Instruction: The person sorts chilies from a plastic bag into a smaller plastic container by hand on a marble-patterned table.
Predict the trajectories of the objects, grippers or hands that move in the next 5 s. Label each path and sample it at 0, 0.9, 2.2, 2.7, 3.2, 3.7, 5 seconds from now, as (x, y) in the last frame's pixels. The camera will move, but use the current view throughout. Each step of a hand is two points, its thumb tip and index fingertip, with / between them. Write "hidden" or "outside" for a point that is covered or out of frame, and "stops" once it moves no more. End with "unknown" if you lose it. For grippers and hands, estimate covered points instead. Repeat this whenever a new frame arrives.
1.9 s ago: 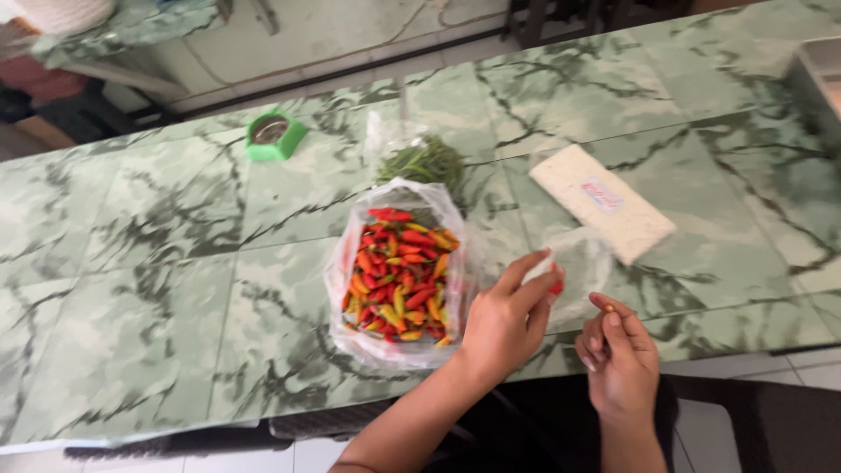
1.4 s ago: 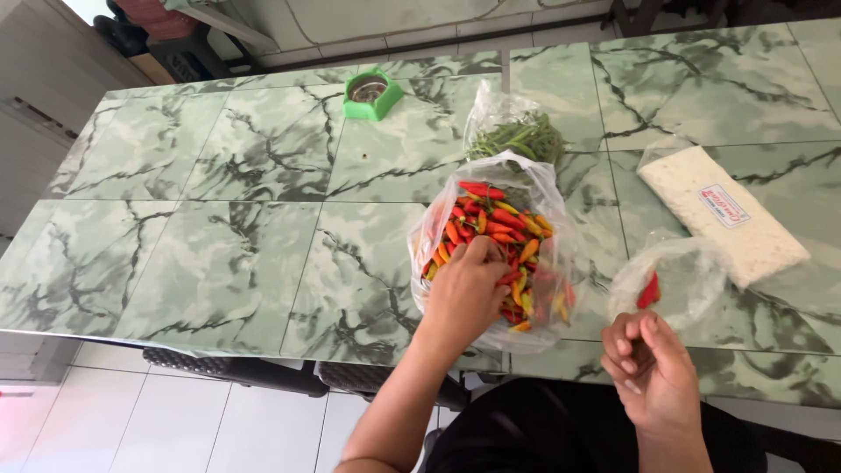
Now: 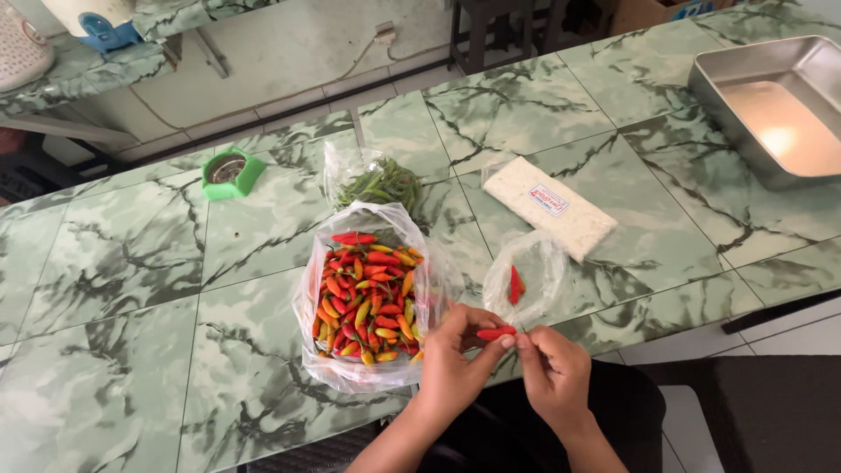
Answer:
red chili: (495, 334) (529, 295) stops
small orange chili: hidden hidden (472, 311) (508, 342) (521, 334) (521, 326) (528, 284)
left hand: (509, 335)/(493, 325) (382, 291)/(391, 269) (456, 324)/(466, 310) (499, 349)/(506, 339) (508, 347)/(517, 333) (514, 329)/(511, 318) (378, 293)/(380, 284)
right hand: (522, 336)/(523, 348) (553, 328)/(550, 350) (502, 343)/(486, 339) (527, 337)/(518, 348) (534, 334)/(521, 341) (560, 329)/(547, 339) (524, 327)/(524, 355)

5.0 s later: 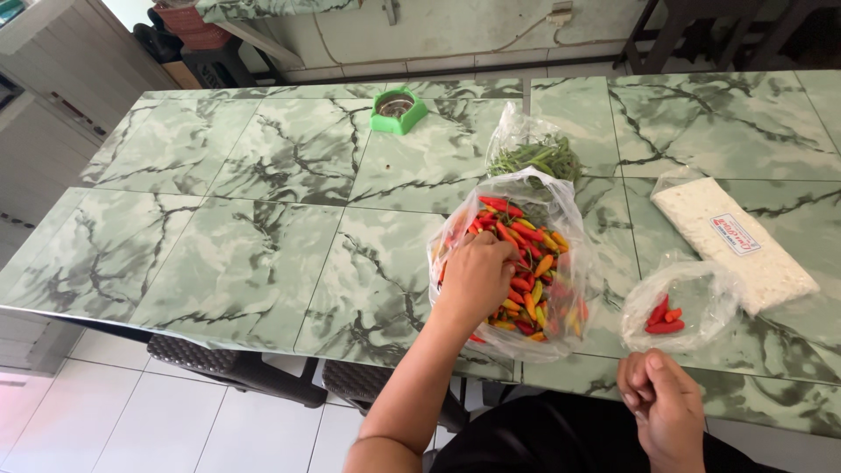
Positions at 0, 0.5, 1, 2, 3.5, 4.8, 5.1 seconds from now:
small red-orange chili: hidden hidden (630, 364) (684, 291) stops
orange-red chili: hidden hidden hidden hidden (611, 324) (672, 313) (679, 305)
left hand: (509, 265)/(514, 256) (620, 370)/(633, 357) (625, 365)/(631, 359) (584, 277)/(595, 262) (620, 324)/(613, 310) (706, 326)/(715, 297) (557, 257)/(568, 248)
right hand: (653, 356)/(642, 384) (648, 359)/(613, 371) (642, 363)/(620, 372) (701, 366)/(675, 360) (645, 358)/(612, 355) (703, 378)/(681, 391) (690, 366)/(676, 376)

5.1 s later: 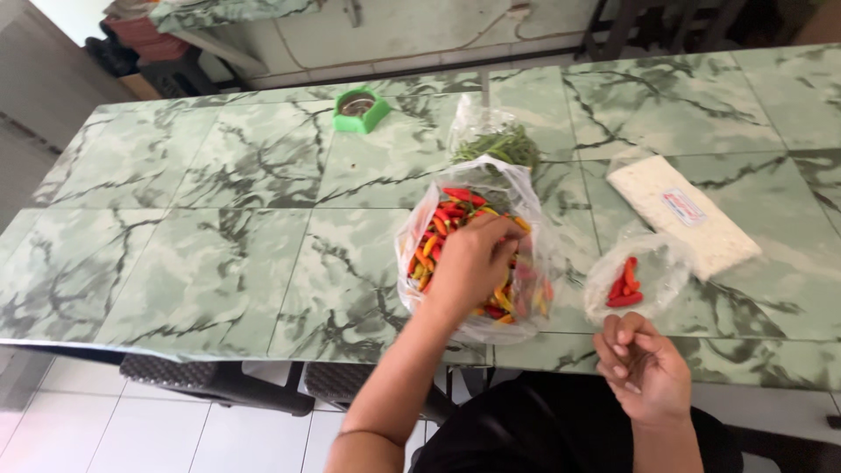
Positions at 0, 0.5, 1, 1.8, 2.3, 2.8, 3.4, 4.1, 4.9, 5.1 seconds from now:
red chili: hidden (485, 232) (592, 310) (616, 318) (621, 273) (628, 279) (628, 279) (628, 279) hidden hidden
red chili: hidden hidden hidden hidden hidden hidden (480, 230) (544, 271) (618, 319) (631, 279)
left hand: (510, 243)/(519, 234) (474, 238)/(480, 225) (593, 327)/(601, 300) (627, 323)/(628, 315) (631, 287)/(639, 256) (488, 269)/(497, 262) (485, 241)/(483, 222) (577, 338)/(595, 329) (621, 328)/(621, 305) (634, 290)/(642, 264)
right hand: (642, 335)/(631, 346) (599, 329)/(586, 333) (628, 323)/(593, 341) (650, 353)/(628, 358) (670, 357)/(650, 373) (613, 326)/(601, 347) (577, 323)/(564, 339) (611, 329)/(594, 342) (678, 357)/(653, 369) (686, 356)/(661, 367)

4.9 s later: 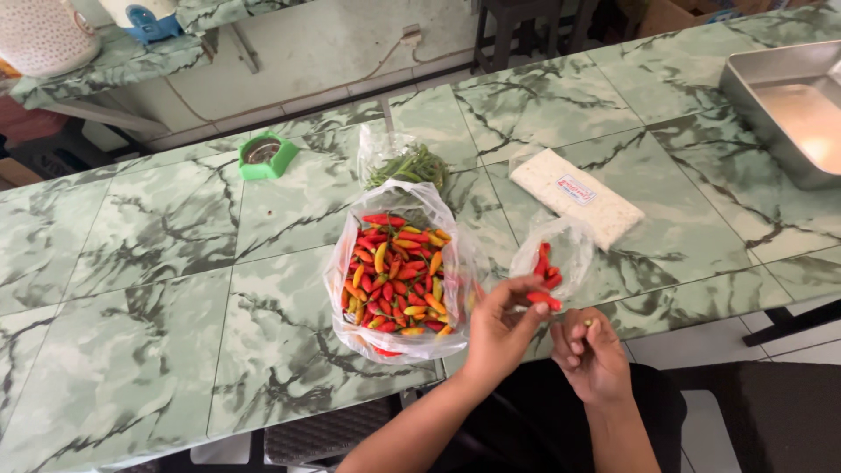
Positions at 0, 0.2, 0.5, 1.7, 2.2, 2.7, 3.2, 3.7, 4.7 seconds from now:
bunch of green chili stems: hidden hidden (582, 327) (526, 325) (568, 333) (566, 338) (565, 343) (503, 328) (512, 335)
red chili: (543, 300) (544, 261) (569, 260) stops
orange chili: hidden hidden hidden (509, 309) (519, 310) (561, 260) stops
left hand: (544, 308)/(539, 287) (546, 271)/(547, 246) (537, 283)/(540, 257) (498, 303)/(507, 285) (516, 304)/(516, 295) (563, 284)/(571, 266) (538, 286)/(541, 265) (400, 276)/(408, 258) (500, 293)/(491, 280)
right hand: (597, 322)/(580, 338) (603, 319)/(585, 335) (599, 309)/(569, 309) (528, 324)/(511, 320) (544, 320)/(541, 327) (601, 320)/(596, 332) (568, 318)/(555, 325) (499, 296)/(497, 317) (523, 298)/(499, 323)

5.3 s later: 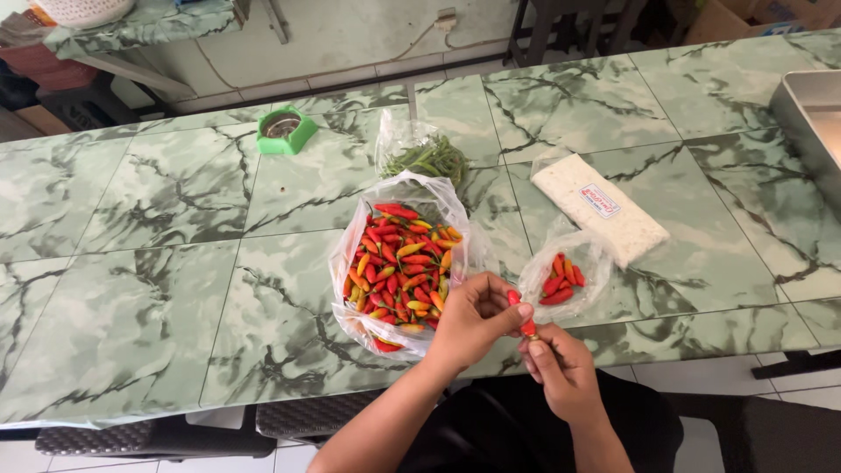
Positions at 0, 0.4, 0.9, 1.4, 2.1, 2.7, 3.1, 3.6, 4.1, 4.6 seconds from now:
bunch of green chili stems: (527, 353) (543, 361) (561, 371) (512, 355) hidden hidden hidden (574, 359) (554, 352) (534, 348)
long red chili: (522, 315) (558, 267) (580, 258) stops
yellow chili: hidden hidden hidden hidden (503, 308) (526, 316) (531, 310) (554, 262) (564, 270) (564, 270)
left hand: (527, 308)/(516, 301) (565, 282)/(548, 266) (480, 252)/(480, 240) (401, 249)/(402, 238) (484, 318)/(482, 300) (513, 322)/(514, 307) (525, 314)/(531, 305) (553, 276)/(540, 232) (413, 251)/(418, 237) (418, 253)/(411, 240)
right hand: (536, 342)/(524, 350) (560, 351)/(541, 346) (556, 340)/(540, 329) (503, 328)/(490, 323) (516, 320)/(499, 327) (543, 325)/(530, 334) (565, 330)/(551, 342) (587, 335)/(568, 347) (564, 322)/(548, 339) (538, 324)/(520, 322)

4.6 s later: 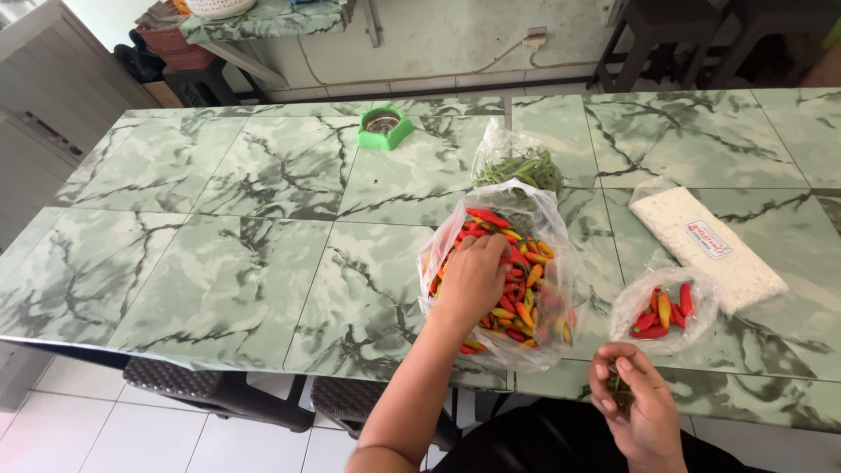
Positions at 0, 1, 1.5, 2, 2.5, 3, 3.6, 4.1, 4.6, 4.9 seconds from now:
bunch of green chili stems: (619, 386) hidden hidden (658, 415) hidden hidden hidden hidden hidden hidden
red chili: hidden (619, 385) (646, 338) (671, 294) stops
orange chili: hidden hidden hidden hidden hidden (612, 372) (639, 337) (660, 310) stops
left hand: (510, 267)/(505, 253) (627, 385)/(635, 376) (665, 315)/(691, 279) (505, 274)/(514, 259) (516, 283)/(525, 267) (608, 374)/(619, 359) (657, 340)/(672, 332) (604, 297)/(626, 279) (521, 277)/(505, 242) (513, 277)/(512, 243)
right hand: (627, 361)/(606, 355) (646, 400)/(624, 397) (679, 397)/(660, 402) (661, 386)/(647, 393) (626, 366)/(609, 368) (623, 375)/(622, 393) (692, 386)/(685, 404) (702, 387)/(690, 400) (559, 245)/(563, 266) (507, 241)/(509, 258)

